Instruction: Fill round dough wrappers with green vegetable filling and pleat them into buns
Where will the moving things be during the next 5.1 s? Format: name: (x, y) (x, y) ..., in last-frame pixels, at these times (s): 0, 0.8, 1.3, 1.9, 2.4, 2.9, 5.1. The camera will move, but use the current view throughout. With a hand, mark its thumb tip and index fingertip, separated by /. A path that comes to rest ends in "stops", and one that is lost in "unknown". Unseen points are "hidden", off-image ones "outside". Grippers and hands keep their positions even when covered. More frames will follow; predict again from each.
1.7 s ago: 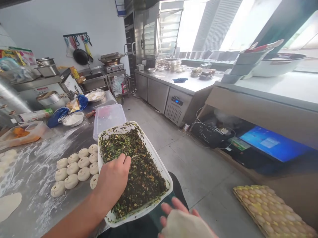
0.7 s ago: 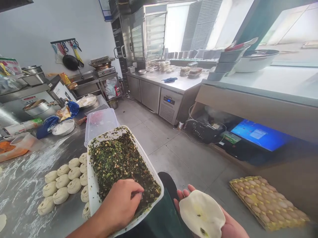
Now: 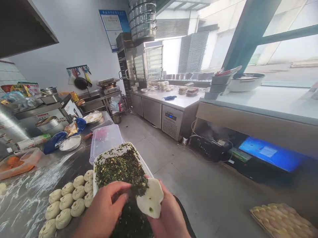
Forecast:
metal filling spatula: (130, 192) (136, 198) (140, 201) (148, 213) hidden hidden hidden
round dough wrapper: (151, 198) (150, 200) (155, 201) (193, 205) (199, 209) (211, 219) (150, 204)
right hand: (155, 178)/(148, 176) (156, 178)/(147, 177) (160, 179)/(151, 175) (195, 199)/(186, 183) (205, 201)/(193, 187) (213, 216)/(204, 196) (156, 183)/(147, 182)

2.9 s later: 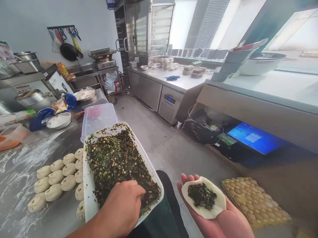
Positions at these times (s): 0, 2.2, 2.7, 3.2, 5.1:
round dough wrapper: (203, 197) (144, 186) (144, 186) (143, 187) (146, 197)
right hand: (207, 195)/(199, 176) (154, 166)/(143, 163) (154, 167)/(143, 163) (155, 166)/(143, 163) (153, 171)/(143, 170)

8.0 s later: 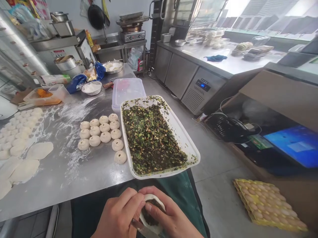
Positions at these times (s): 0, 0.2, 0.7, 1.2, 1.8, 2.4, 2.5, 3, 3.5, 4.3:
metal filling spatula: (144, 230) (146, 229) (150, 233) (148, 229) (151, 225) (153, 230) (152, 230) (154, 225) (153, 226) (151, 229)
round dough wrapper: (152, 212) (152, 212) (153, 213) (152, 210) (152, 207) (151, 210) (152, 208) (151, 205) (152, 205) (153, 208)
left hand: (140, 203)/(148, 197) (138, 206)/(148, 196) (140, 209)/(149, 207) (141, 207)/(148, 202) (138, 205)/(149, 193) (144, 209)/(151, 197) (140, 205)/(146, 200) (139, 203)/(149, 193) (137, 204)/(149, 194) (137, 206)/(149, 200)
right hand: (146, 203)/(141, 198) (144, 199)/(143, 204) (146, 205)/(143, 208) (144, 220)/(139, 197) (145, 199)/(143, 203) (142, 218)/(138, 198) (146, 210)/(139, 189) (146, 198)/(140, 200) (157, 178)/(144, 201) (153, 179)/(141, 197)

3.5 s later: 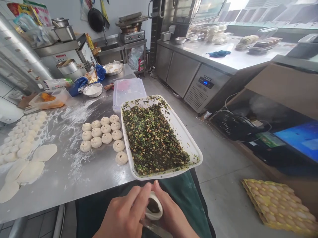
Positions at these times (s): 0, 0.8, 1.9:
metal filling spatula: (155, 228) (152, 231) (150, 232)

